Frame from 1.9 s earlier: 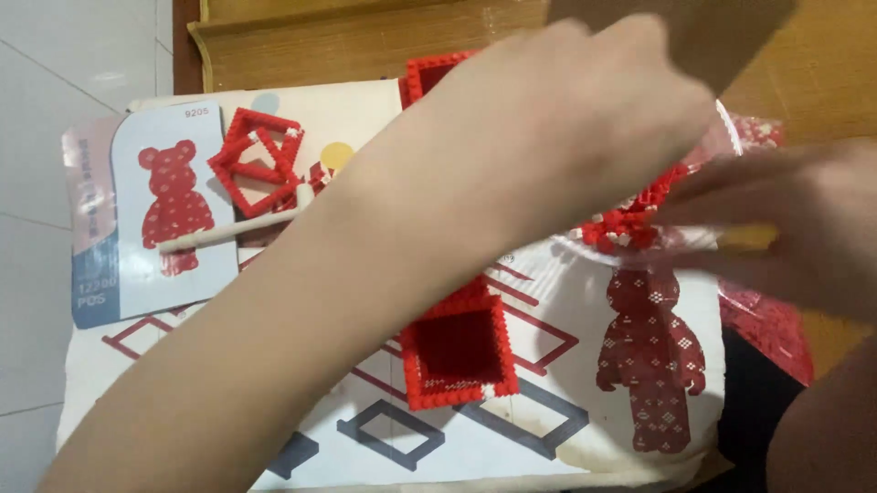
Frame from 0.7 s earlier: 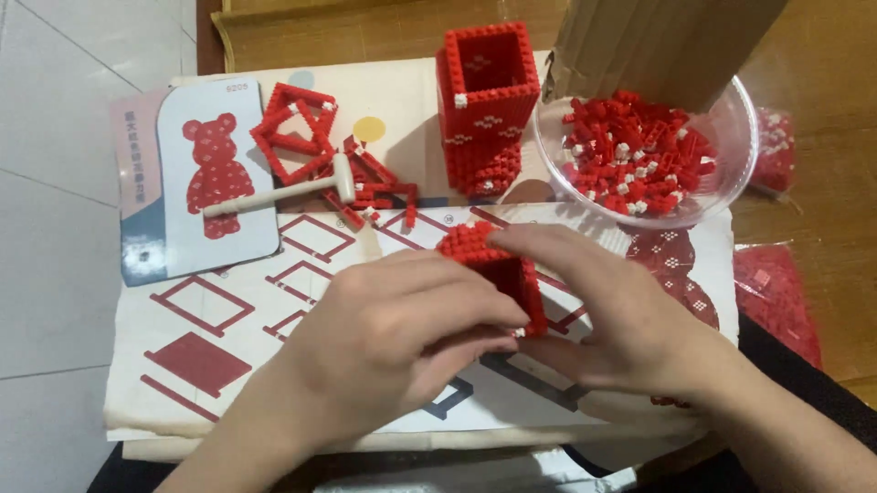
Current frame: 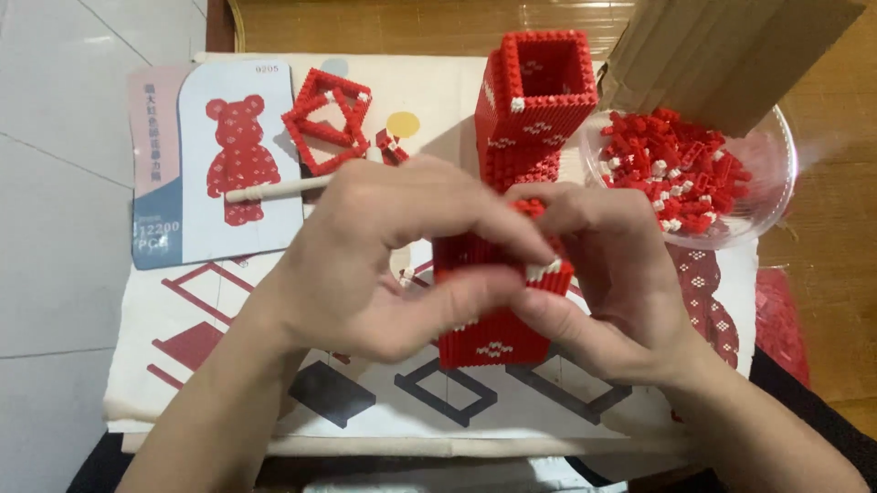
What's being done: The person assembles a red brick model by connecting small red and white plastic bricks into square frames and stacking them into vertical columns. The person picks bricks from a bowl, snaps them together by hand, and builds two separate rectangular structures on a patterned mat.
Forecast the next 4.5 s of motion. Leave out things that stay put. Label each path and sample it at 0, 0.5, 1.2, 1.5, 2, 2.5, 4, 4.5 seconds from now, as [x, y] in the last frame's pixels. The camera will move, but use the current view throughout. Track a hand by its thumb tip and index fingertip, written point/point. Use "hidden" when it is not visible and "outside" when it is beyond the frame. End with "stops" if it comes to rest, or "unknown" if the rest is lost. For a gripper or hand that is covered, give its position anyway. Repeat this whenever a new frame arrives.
short hollow red brick column: [500, 294] [547, 290] [559, 283] [504, 280] [509, 289] [514, 294] stops
square red brick frame: [323, 133] [323, 133] [323, 133] [323, 133] [338, 139] [499, 236] [524, 299] [527, 293]
left hand: [507, 297]/[536, 266] [512, 335]/[576, 215] [571, 312]/[610, 270] [297, 141]/[317, 102] [306, 131]/[307, 109] [488, 252]/[508, 232] [489, 406]/[521, 248] [499, 359]/[511, 243]
right hand: [519, 308]/[549, 231] [581, 253]/[618, 206] [582, 299]/[622, 270] [523, 336]/[535, 320] [543, 368]/[554, 353] [563, 365]/[560, 277] [549, 355]/[551, 292] [539, 355]/[553, 295]

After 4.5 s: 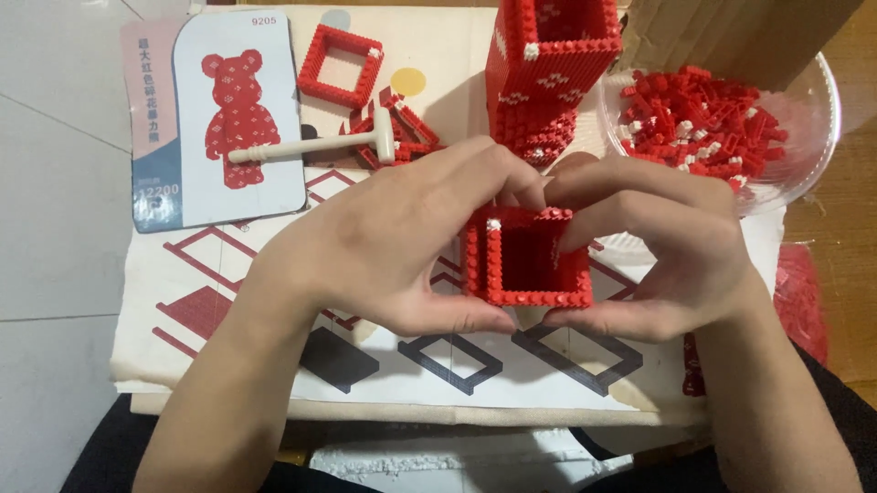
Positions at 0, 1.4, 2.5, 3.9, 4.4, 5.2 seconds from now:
short hollow red brick column: [525, 257] [433, 77] [471, 234] [478, 217] [470, 281] [465, 234]
square red brick frame: [537, 257] [312, 83] [457, 180] [484, 149] [436, 223] [456, 169]
left hand: [506, 325]/[523, 202] [485, 132]/[378, 6] [453, 221]/[420, 42] [456, 201]/[475, 151] [422, 271]/[450, 167] [469, 212]/[462, 142]
right hand: [548, 322]/[566, 260] [391, 81]/outside [499, 255]/[536, 46] [502, 231]/[547, 104] [494, 308]/[516, 204] [486, 246]/[577, 138]

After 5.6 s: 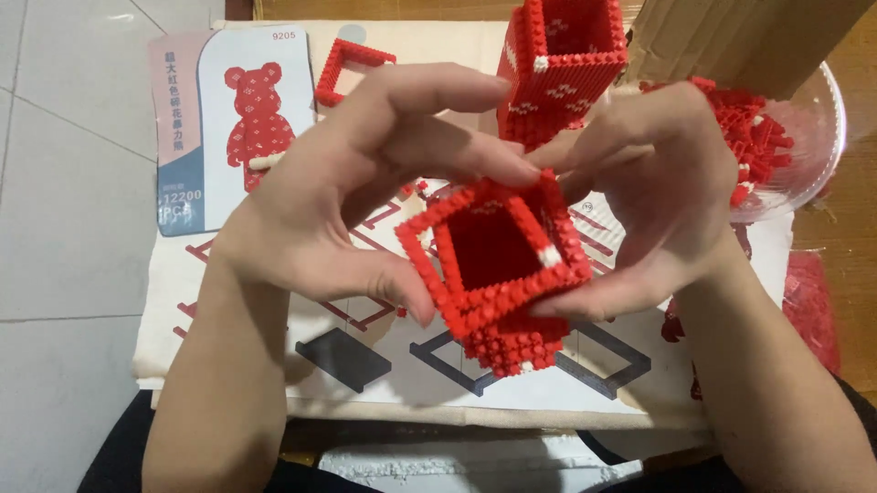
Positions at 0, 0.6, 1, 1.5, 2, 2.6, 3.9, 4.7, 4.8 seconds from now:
short hollow red brick column: [514, 281] [505, 261] [512, 230] [504, 235] [500, 229] [502, 279] stops
square red brick frame: [482, 252] [506, 218] [493, 200] [510, 196] [504, 193] [560, 239] [610, 273] [636, 185] [611, 194]
left hand: [420, 342]/[487, 93] [438, 372]/[486, 213] [450, 279]/[470, 210] [467, 266]/[465, 88] [482, 266]/[469, 95] [503, 301]/[522, 197] [543, 275]/[521, 241] [553, 232]/[544, 200] [544, 223]/[516, 189]
right hand: [532, 299]/[597, 151] [530, 281]/[562, 197] [533, 265]/[624, 123] [534, 274]/[574, 185] [547, 275]/[546, 153] [622, 241]/[584, 187] [597, 288]/[624, 234] [620, 156]/[648, 149] [580, 184]/[605, 164]

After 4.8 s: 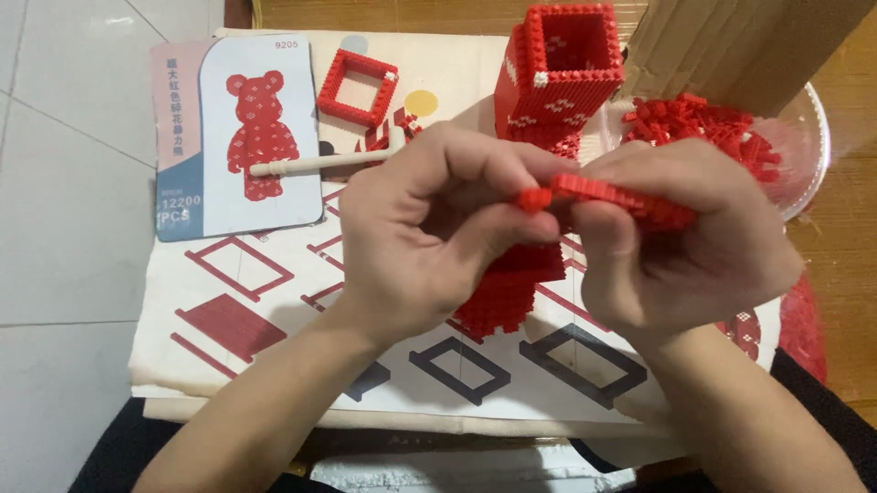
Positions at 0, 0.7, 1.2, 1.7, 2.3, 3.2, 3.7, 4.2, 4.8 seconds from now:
square red brick frame: [610, 200] [579, 193] [587, 143] [532, 149] [593, 147] [590, 179] [594, 179] [631, 187] [588, 148]
small white brick: hidden hidden hidden [494, 206] [512, 198] [551, 181] [554, 189] [583, 185] [562, 145]
left hand: [547, 227]/[520, 194] [542, 190]/[536, 162] [408, 92]/[417, 69] [479, 212]/[484, 203] [538, 174]/[547, 160] [545, 194]/[540, 159] [570, 225]/[538, 156] [567, 235]/[558, 199] [531, 183]/[529, 125]
right hand: [580, 190]/[604, 172] [583, 200]/[594, 178] [591, 139]/[641, 90] [523, 191]/[517, 147] [585, 169]/[581, 120] [560, 220]/[583, 151] [571, 185]/[592, 158] [592, 201]/[620, 179] [566, 166]/[583, 132]

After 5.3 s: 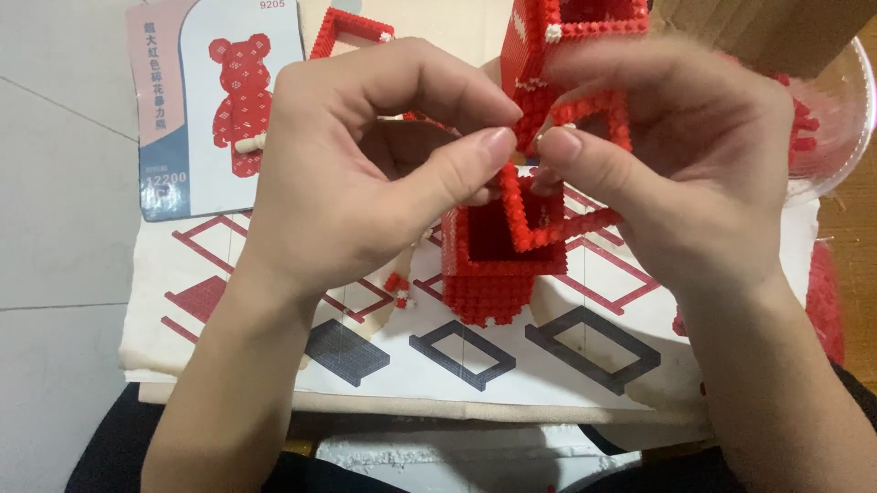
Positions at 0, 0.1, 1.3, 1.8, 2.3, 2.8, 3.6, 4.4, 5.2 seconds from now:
square red brick frame: [565, 171] [562, 177] [562, 203] [571, 203] [571, 166] [570, 128] [544, 156] [595, 490] [543, 459]
brown cardboard piece: [761, 30] [761, 30] [761, 30] [761, 30] [761, 30] [761, 30] [761, 30] [761, 30] outside
small white brick: hidden hidden [575, 200] [585, 203] [559, 160] [533, 117] [475, 131] hidden outside
left hand: [496, 149]/[505, 125] [499, 156]/[509, 133] [529, 210]/[538, 188] [526, 227]/[546, 186] [540, 218]/[553, 196] [506, 146]/[493, 91] [467, 213]/[462, 63] [678, 125]/[666, 120] [670, 125]/[649, 131]
right hand: [553, 157]/[567, 77] [546, 161]/[559, 113] [570, 212]/[611, 201] [577, 213]/[621, 200] [569, 200]/[619, 186] [561, 170]/[617, 43] [551, 138]/[568, 118] [630, 486]/[655, 477] [580, 473]/outside

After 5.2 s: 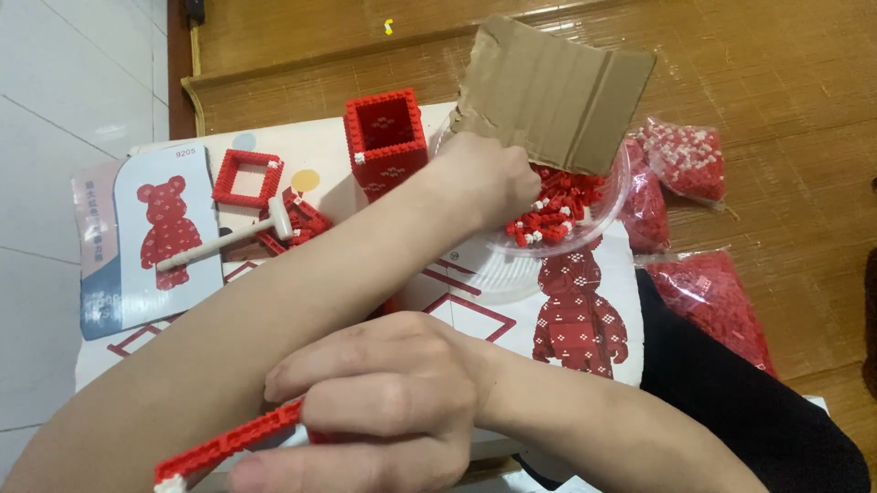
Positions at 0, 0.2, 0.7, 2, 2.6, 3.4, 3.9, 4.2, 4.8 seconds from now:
square red brick frame: [240, 449] [242, 440] [226, 442] [223, 443] [224, 439] [228, 442] [388, 244] [467, 154] [669, 88]
brown cardboard piece: [555, 96] [554, 104] [562, 116] [569, 112] [569, 112] [576, 103] [567, 120] [539, 115] [539, 115]
small white brick: [171, 486] [174, 475] [158, 477] [164, 468] [162, 467] [169, 466] [311, 260] [378, 162] hidden
left hand: [509, 192]/[501, 197] [491, 197]/[495, 196] [495, 195]/[505, 197] [507, 160]/[535, 164] [516, 163]/[517, 154] [529, 177]/[522, 184] [500, 229]/[494, 197] [304, 232]/[285, 176] [462, 179]/[476, 169]
right hand: [283, 461]/[252, 471] [280, 451]/[256, 459] [268, 452]/[239, 460] [279, 443]/[234, 453] [261, 443]/[230, 453] [291, 441]/[238, 451] [392, 296]/[379, 248] [489, 181]/[461, 115] [653, 107]/[704, 89]

